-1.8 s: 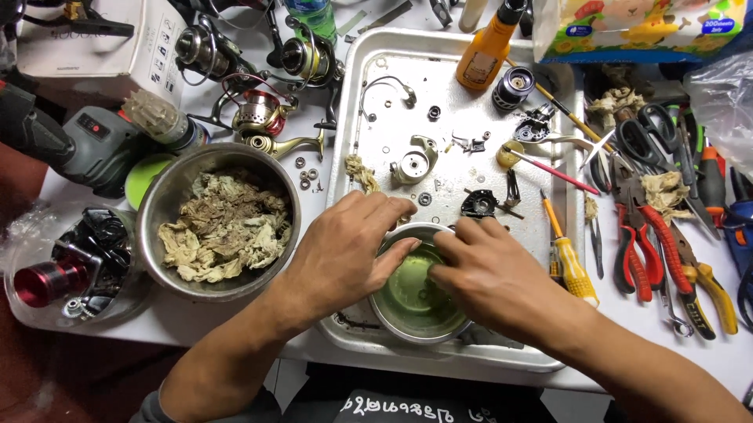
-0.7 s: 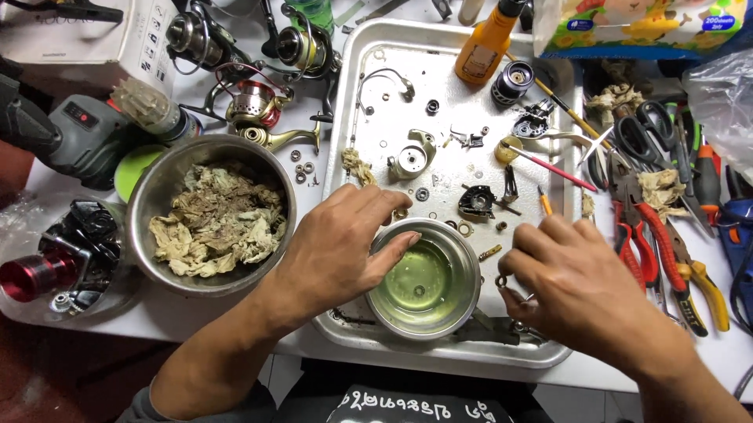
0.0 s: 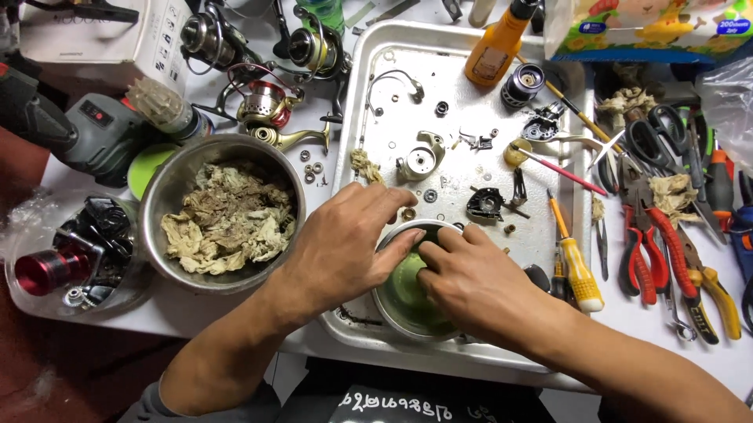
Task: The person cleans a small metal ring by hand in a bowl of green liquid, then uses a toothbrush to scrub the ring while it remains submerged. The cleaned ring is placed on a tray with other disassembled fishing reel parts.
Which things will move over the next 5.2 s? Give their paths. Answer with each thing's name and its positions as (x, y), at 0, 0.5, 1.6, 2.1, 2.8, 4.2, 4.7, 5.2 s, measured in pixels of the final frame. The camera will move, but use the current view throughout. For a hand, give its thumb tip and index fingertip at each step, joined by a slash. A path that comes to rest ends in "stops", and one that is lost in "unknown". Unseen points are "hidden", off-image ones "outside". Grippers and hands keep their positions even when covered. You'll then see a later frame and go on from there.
small steel bowl: (426, 281) (427, 281) (429, 281) (410, 281) (379, 282) (376, 293) (423, 276) (429, 273)
small brass ring: (408, 214) (408, 214) (408, 214) (408, 214) (408, 214) hidden (421, 264) (425, 265)
left hand: (417, 236)/(414, 205) (417, 236)/(413, 200) (411, 239)/(415, 210) (389, 241)/(394, 223) (357, 225)/(366, 221) (371, 236)/(381, 230) (401, 230)/(413, 208) (407, 236)/(410, 205)
right hand: (427, 289)/(438, 285) (432, 276)/(447, 278) (503, 295)/(511, 278) (502, 255)/(512, 234) (474, 240)/(472, 222) (422, 215)/(418, 200) (428, 265)/(432, 260) (526, 240)/(519, 208)

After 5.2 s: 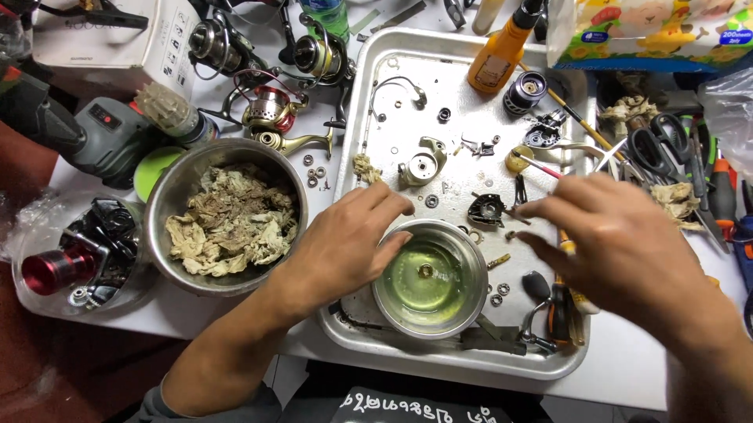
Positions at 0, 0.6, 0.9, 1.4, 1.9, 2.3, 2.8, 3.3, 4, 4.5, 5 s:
left hand: (408, 241)/(411, 211) (415, 254)/(418, 235) (419, 258)/(410, 239) (422, 260)/(413, 243) (438, 276)/(425, 266) (435, 274)/(431, 256) (436, 272)/(438, 251) (436, 274)/(439, 249) (434, 274)/(436, 250) stops
right hand: (526, 247)/(520, 215) (584, 220)/(589, 197) (622, 174)/(646, 171) (610, 112)/(622, 113) (709, 130)/(725, 133) (682, 114)/(687, 111) (667, 196)/(671, 198) (648, 213)/(676, 202) (610, 133)/(627, 126) (611, 138)/(631, 135) (626, 125)/(637, 121)

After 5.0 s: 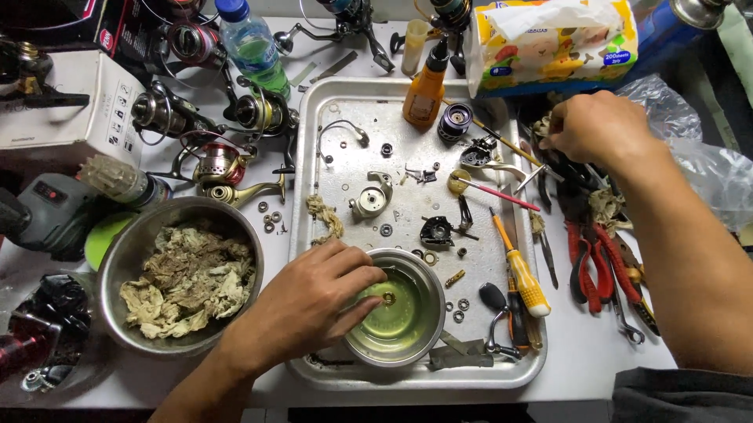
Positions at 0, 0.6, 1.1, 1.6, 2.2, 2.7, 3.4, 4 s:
thin yellow paintbrush: (499, 137) (489, 130) (487, 113) (479, 120) stops
left hand: (382, 303)/(383, 278) (379, 305)/(383, 278) (381, 304)/(382, 277) (381, 305)/(382, 278) (382, 305)/(384, 277) (381, 306)/(383, 278) (381, 304)/(382, 277) (376, 318)/(386, 300)
right hand: (544, 142)/(553, 137) (499, 139)/(516, 137) (505, 129)/(521, 135) (478, 115)/(502, 112) (507, 146)/(515, 137) (508, 150)/(526, 147) (525, 147)/(536, 125) (576, 123)/(578, 116)

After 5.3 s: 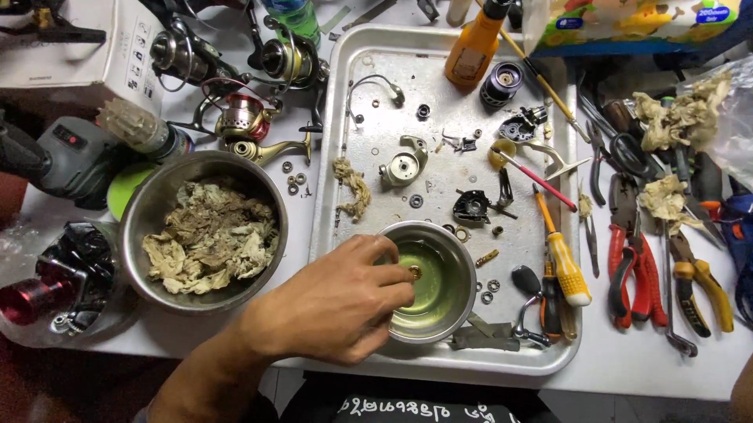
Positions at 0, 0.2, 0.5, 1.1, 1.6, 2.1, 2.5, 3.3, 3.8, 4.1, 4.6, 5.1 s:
pink and white toothbrush: (655, 104) (657, 106) (475, 254) (454, 272) (461, 265) (462, 274) (465, 271) (463, 274) (448, 275) (451, 273) stops
left hand: (391, 329)/(404, 305) (385, 339)/(398, 319) (404, 360)/(401, 324) (410, 354)/(406, 311) (408, 355)/(405, 311) (406, 355)/(403, 314) (410, 357)/(406, 313) (413, 354)/(399, 316) (417, 359)/(405, 323) stops

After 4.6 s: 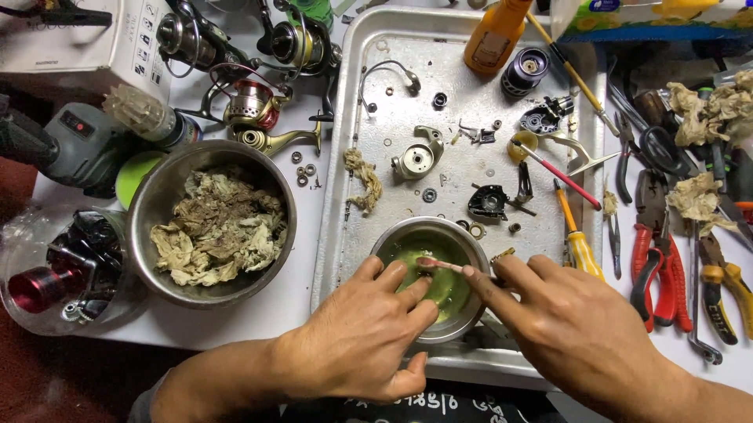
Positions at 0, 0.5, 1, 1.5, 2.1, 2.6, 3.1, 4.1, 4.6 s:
pink and white toothbrush: (467, 270) (469, 266) (470, 267) (475, 270) (464, 274) (472, 269) (474, 269) (493, 267) (479, 272)
left hand: (428, 359)/(412, 317) (425, 363)/(412, 319) (426, 365)/(414, 319) (423, 358)/(413, 315) (427, 361)/(417, 321) (433, 360)/(422, 316) (433, 361)/(424, 313) (426, 358)/(421, 313) (417, 343)/(412, 303)
right hand: (509, 309)/(470, 271) (517, 302)/(475, 265) (516, 304)/(473, 267) (520, 309)/(476, 269) (512, 309)/(467, 275) (515, 306)/(474, 269) (519, 307)/(477, 267) (546, 314)/(500, 270) (523, 321)/(485, 286)

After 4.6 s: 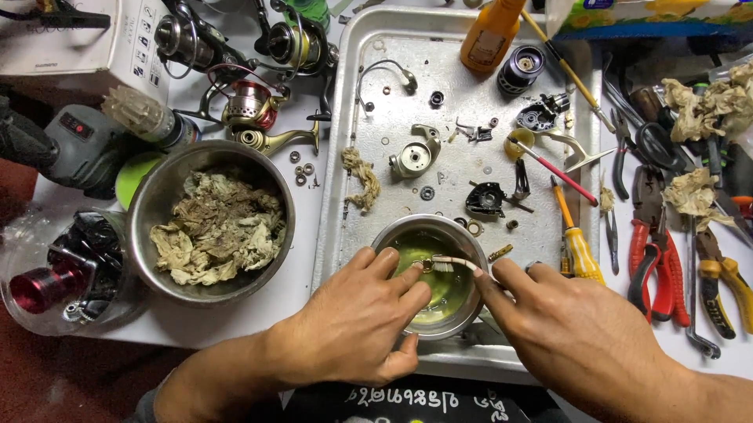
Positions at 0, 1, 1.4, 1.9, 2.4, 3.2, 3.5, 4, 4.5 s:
small brass ring: (426, 266) (428, 264) (425, 260) (427, 264) (430, 264) (434, 265) (434, 271) stops
pink and white toothbrush: (476, 269) (485, 267) (480, 267) (484, 266) (493, 264) (519, 279) (501, 291) (488, 290) (481, 283)
left hand: (415, 339)/(410, 300) (413, 343)/(412, 303) (408, 337)/(409, 299) (411, 335)/(408, 298) (425, 266)/(412, 272) (425, 278)/(425, 263) (426, 276)/(434, 266) (430, 281)/(431, 275) (429, 280)/(424, 274)
right hand: (521, 316)/(482, 283) (522, 299)/(498, 266) (514, 303)/(490, 272) (522, 300)/(497, 269) (534, 297)/(508, 270) (566, 297)/(544, 279) (546, 292)/(517, 274) (529, 285)/(502, 273) (530, 270)/(486, 264)

